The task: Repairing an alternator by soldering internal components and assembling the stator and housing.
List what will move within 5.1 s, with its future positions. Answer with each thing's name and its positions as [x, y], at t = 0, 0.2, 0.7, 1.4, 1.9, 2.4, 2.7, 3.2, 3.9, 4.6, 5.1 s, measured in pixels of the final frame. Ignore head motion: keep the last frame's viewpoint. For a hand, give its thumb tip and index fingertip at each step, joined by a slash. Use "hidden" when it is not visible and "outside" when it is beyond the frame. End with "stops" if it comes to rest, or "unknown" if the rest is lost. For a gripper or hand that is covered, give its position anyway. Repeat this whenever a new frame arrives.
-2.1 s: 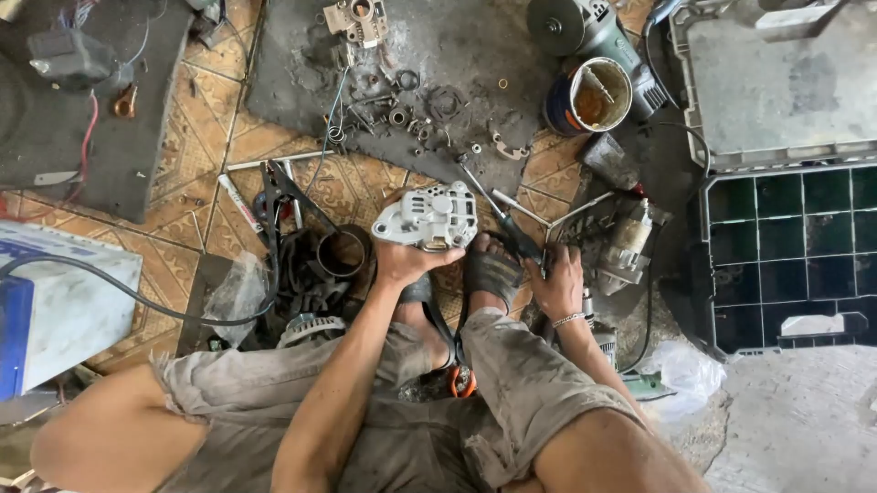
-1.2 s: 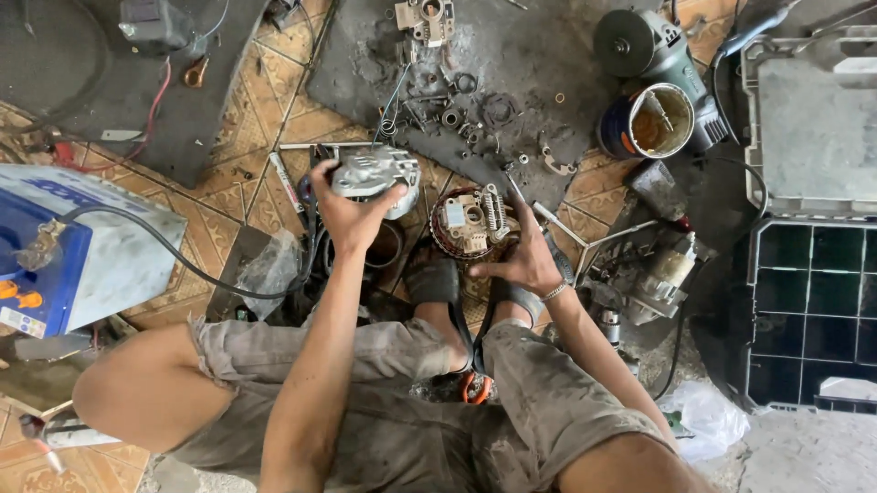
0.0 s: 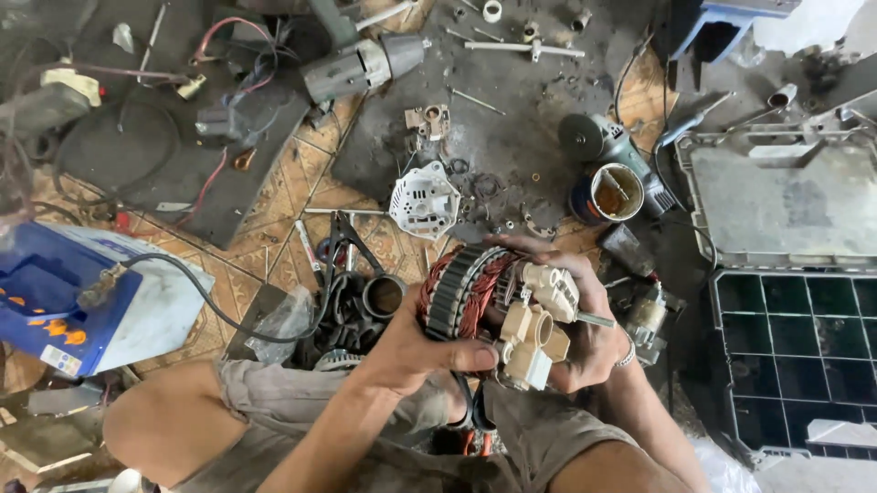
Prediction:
copper-wound stator with beige rectifier: [496, 310] [489, 336] [506, 362] [516, 336] [513, 336] [485, 315] [445, 316] [360, 236] [428, 130] [438, 107] [448, 110]
soldering iron with blue-gray handle: [692, 120] [692, 120] [692, 120] [692, 120] [692, 120] [692, 120] [692, 120] [692, 120] [678, 118] [639, 230] [589, 228]
left hand: [509, 360]/[487, 327] [455, 392]/[459, 311] [447, 367]/[456, 350] [427, 307]/[479, 282] [419, 306]/[491, 290] [440, 369]/[451, 312] [420, 335]/[429, 289] [323, 261]/[336, 217] [404, 156]/[394, 120] [434, 140]/[416, 88] [451, 151]/[437, 106]
right hand: [513, 364]/[535, 259] [559, 422]/[528, 288] [592, 406]/[521, 287] [588, 407]/[543, 249] [587, 390]/[557, 246] [535, 356]/[534, 249] [544, 373]/[528, 281] [684, 253]/[681, 253] [648, 130]/[675, 145] [651, 252]/[645, 262] [611, 261]/[617, 238]

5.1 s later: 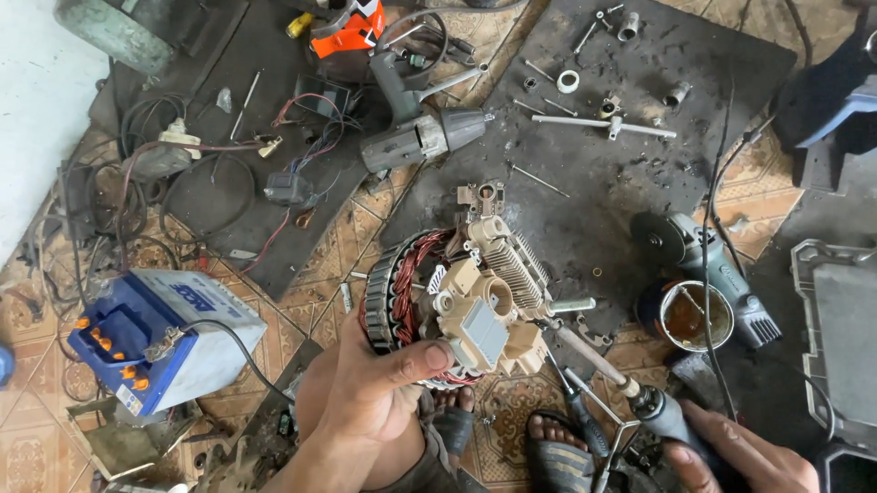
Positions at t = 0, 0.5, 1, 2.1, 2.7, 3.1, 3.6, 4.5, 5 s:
soldering iron with blue-gray handle: [644, 400] [623, 385] [617, 383] [630, 377] [630, 368] [635, 386] [628, 363] [633, 367] [635, 374]
left hand: [440, 360]/[446, 292] [458, 368]/[452, 309] [461, 367]/[450, 292] [459, 382]/[450, 302] [459, 382]/[449, 308] [453, 393]/[440, 318] [456, 396]/[429, 317] [460, 407]/[422, 312] [452, 405]/[432, 314]
right hand: [670, 445]/[687, 414] [655, 455]/[678, 415] [665, 461]/[660, 432] [689, 481]/[683, 441] [686, 473]/[685, 439] [688, 484]/[694, 444] [665, 467]/[684, 432] [676, 469]/[691, 438] [702, 461]/[670, 452]

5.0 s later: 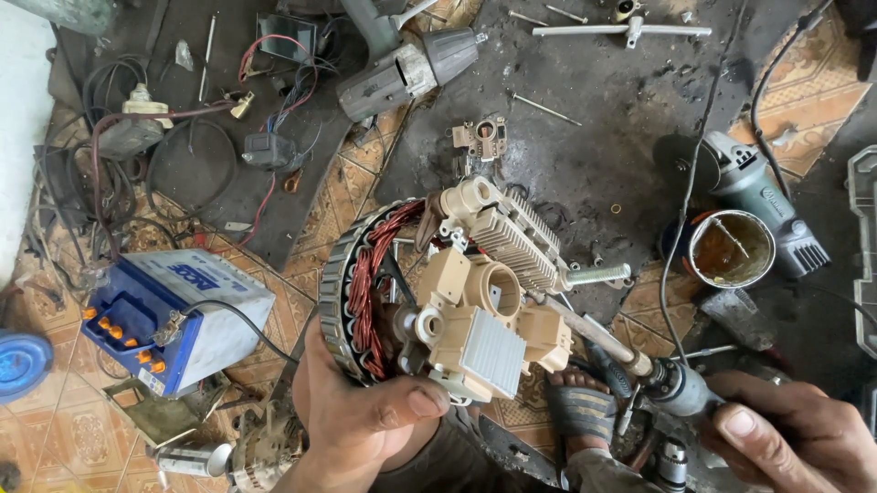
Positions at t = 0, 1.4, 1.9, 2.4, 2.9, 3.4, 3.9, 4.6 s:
soldering iron with blue-gray handle: [658, 375] [655, 374] [657, 377] [656, 375] [652, 374] [654, 374] [658, 375] [704, 345]
left hand: [437, 406]/[408, 300] [441, 404]/[411, 305] [420, 398]/[373, 313] [448, 405]/[418, 306] [427, 397]/[391, 300] [442, 397]/[410, 297] [435, 404]/[399, 301] [426, 409]/[391, 301]
right hand: [729, 416]/[693, 403] [721, 416]/[695, 393] [727, 419]/[695, 394] [718, 421]/[704, 395] [705, 419]/[692, 396] [702, 422]/[690, 399] [711, 412]/[681, 402] [734, 392]/[745, 387]

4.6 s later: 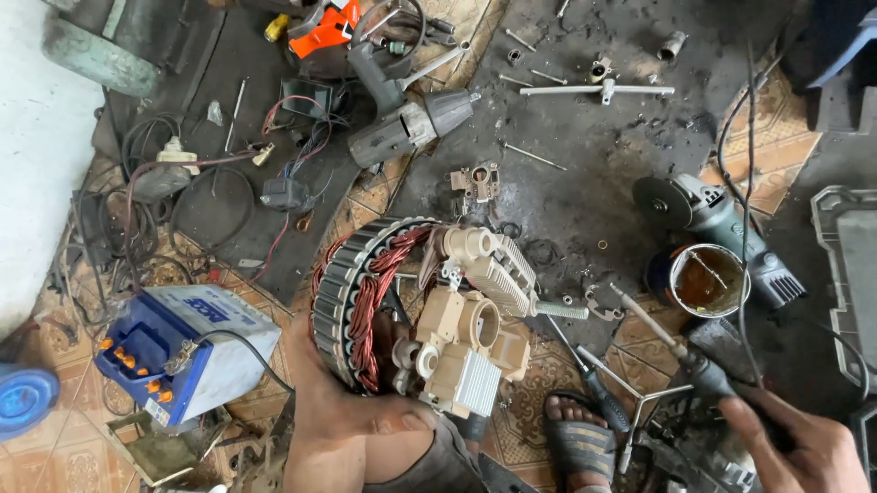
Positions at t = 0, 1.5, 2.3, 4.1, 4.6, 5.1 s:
copper-wound stator with beige rectifier: [418, 312] [428, 306] [428, 306] [375, 302] [346, 301] [401, 308]
soldering iron with blue-gray handle: [695, 364] [626, 387] [628, 389] hidden hidden hidden
left hand: [415, 414]/[384, 319] [419, 409]/[381, 289] [414, 402]/[382, 288] [264, 314]/[355, 263] [243, 326]/[322, 266] [399, 402]/[385, 284]
right hand: [727, 410]/[740, 405] [658, 435]/[668, 400] [664, 440]/[680, 399] unknown

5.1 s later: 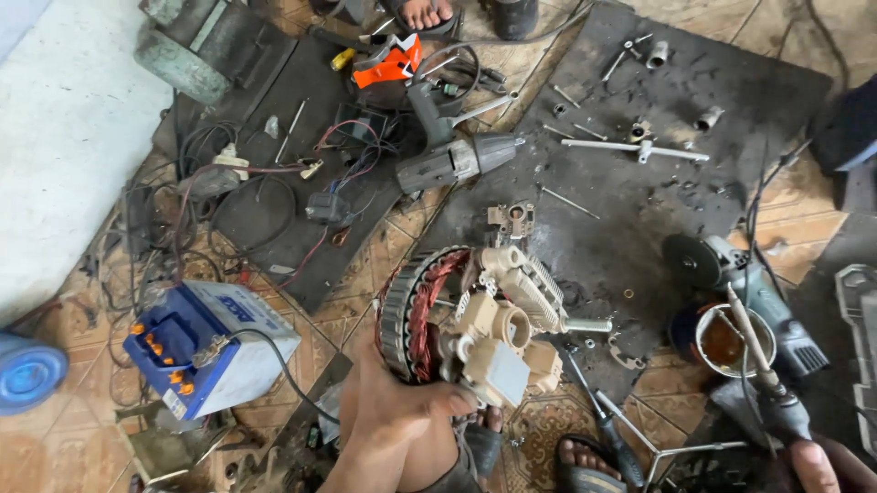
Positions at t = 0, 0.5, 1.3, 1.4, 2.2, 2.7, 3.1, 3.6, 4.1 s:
copper-wound stator with beige rectifier: [463, 323] [485, 365] [543, 442] [542, 443] [543, 435] stops
soldering iron with blue-gray handle: hidden [826, 423] [843, 452] [831, 443] [758, 425] [757, 430] [755, 429] [761, 423] [792, 423]
left hand: [458, 407]/[447, 301] [512, 470]/[482, 362] [513, 485]/[554, 402] [509, 488]/[548, 407] [527, 488]/[554, 421] [527, 490]/[546, 430] [524, 490]/[543, 428] [530, 487]/[546, 425] [529, 479]/[546, 418]

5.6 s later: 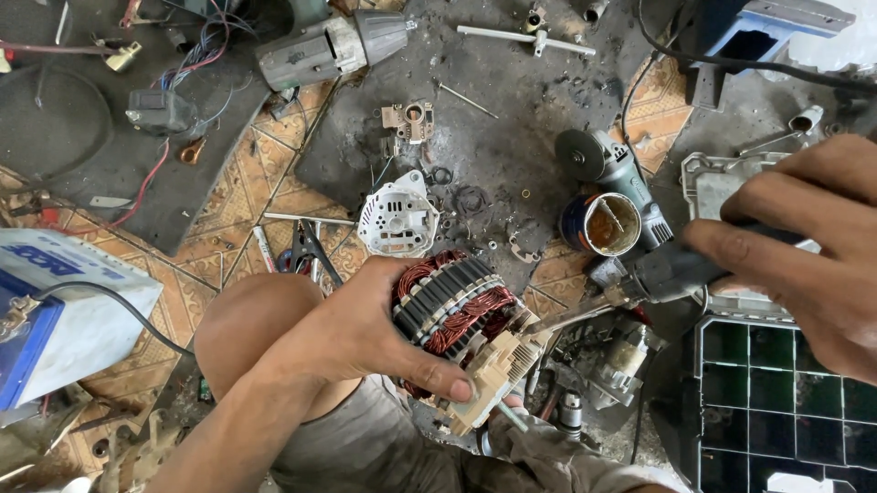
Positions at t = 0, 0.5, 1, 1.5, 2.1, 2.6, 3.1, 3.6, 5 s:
copper-wound stator with beige rectifier: [463, 337] [464, 335] [463, 332] [464, 334] [459, 328] [466, 339] [468, 359] [470, 368] [472, 300]
soldering iron with blue-gray handle: [632, 286] [635, 280] [635, 282] [629, 278] [703, 229] [637, 270] [646, 273] [653, 272] [603, 294]
left hand: [462, 398]/[473, 324] [459, 395]/[475, 313] [456, 389]/[475, 312] [456, 389]/[470, 314] [452, 372]/[462, 299] [447, 369]/[454, 312] [439, 381]/[462, 317] [435, 391]/[461, 321] [487, 321]/[483, 309]
right hand: [720, 275]/[704, 237] [719, 273]/[712, 231] [715, 273]/[708, 235] [712, 268]/[704, 226] [794, 243]/[776, 182] [721, 269]/[709, 226] [722, 263]/[703, 216] [730, 257]/[701, 216] [608, 320]/[595, 331]

